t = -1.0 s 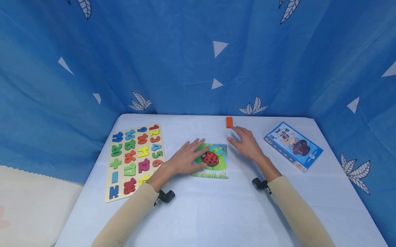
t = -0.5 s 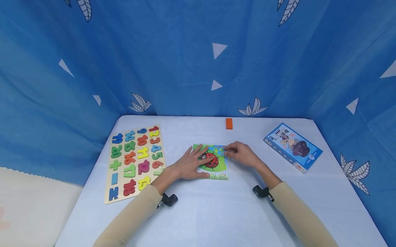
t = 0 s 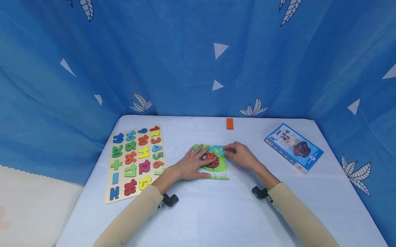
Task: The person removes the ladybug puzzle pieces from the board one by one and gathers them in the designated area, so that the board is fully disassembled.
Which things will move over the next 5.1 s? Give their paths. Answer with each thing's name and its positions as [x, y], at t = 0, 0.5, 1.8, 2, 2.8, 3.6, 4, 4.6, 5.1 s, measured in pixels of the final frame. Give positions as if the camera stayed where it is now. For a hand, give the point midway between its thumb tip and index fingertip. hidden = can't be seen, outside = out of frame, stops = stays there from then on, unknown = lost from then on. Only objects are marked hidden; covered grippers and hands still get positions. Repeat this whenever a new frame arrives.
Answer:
blue and green corner puzzle piece: [221, 151] [221, 151] [221, 151] [220, 151] [222, 151] [247, 150] [252, 151] [254, 150] [255, 150]
right hand: [224, 152] [227, 151] [224, 151] [223, 150] [225, 148] [250, 146] [255, 147] [256, 149] [258, 149]

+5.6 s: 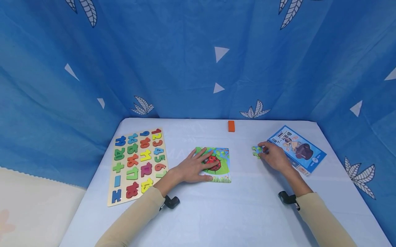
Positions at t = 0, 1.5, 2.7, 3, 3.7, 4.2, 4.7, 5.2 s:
right hand: [260, 151] [260, 150] [219, 154] [217, 154] stops

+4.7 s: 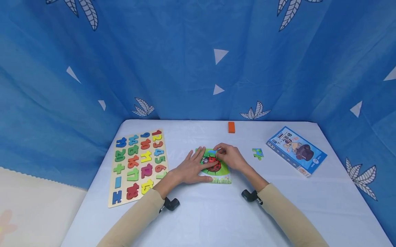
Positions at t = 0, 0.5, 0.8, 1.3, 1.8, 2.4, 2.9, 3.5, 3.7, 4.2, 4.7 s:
blue, green and red edge puzzle piece: [212, 154] [212, 154] [212, 153] [222, 150] [233, 146] [244, 151] [245, 152] stops
right hand: [214, 154] [214, 154] [215, 152] [225, 148] [238, 143] [248, 148] stops

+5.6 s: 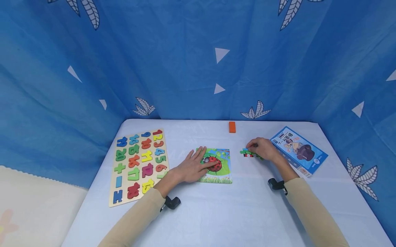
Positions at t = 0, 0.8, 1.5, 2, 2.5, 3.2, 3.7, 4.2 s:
right hand: [248, 148] [219, 154] [208, 158] [207, 158] [207, 156] [205, 151] stops

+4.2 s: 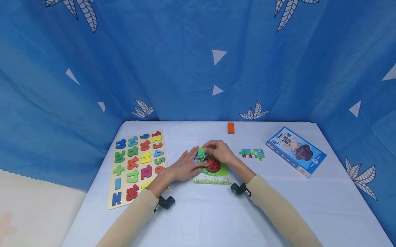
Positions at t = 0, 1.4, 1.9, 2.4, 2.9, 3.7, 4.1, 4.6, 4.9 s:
green corner puzzle piece with ladybug eyes: [202, 154] [230, 145] [235, 151] stops
right hand: [203, 150] [233, 141] [236, 147] stops

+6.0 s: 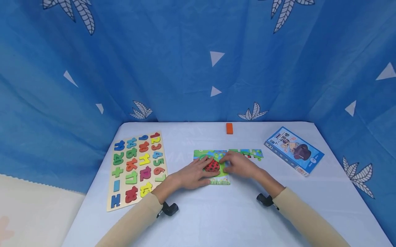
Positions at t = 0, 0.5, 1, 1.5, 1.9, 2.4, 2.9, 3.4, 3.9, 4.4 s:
green puzzle piece with red tab: [221, 167] [221, 167] [221, 167] [221, 166] [220, 166] [221, 165] [230, 163] [251, 165] [261, 166] [261, 165]
right hand: [221, 168] [219, 168] [219, 168] [220, 166] [221, 165] [220, 164] [230, 162] [253, 163] [264, 162] [265, 163]

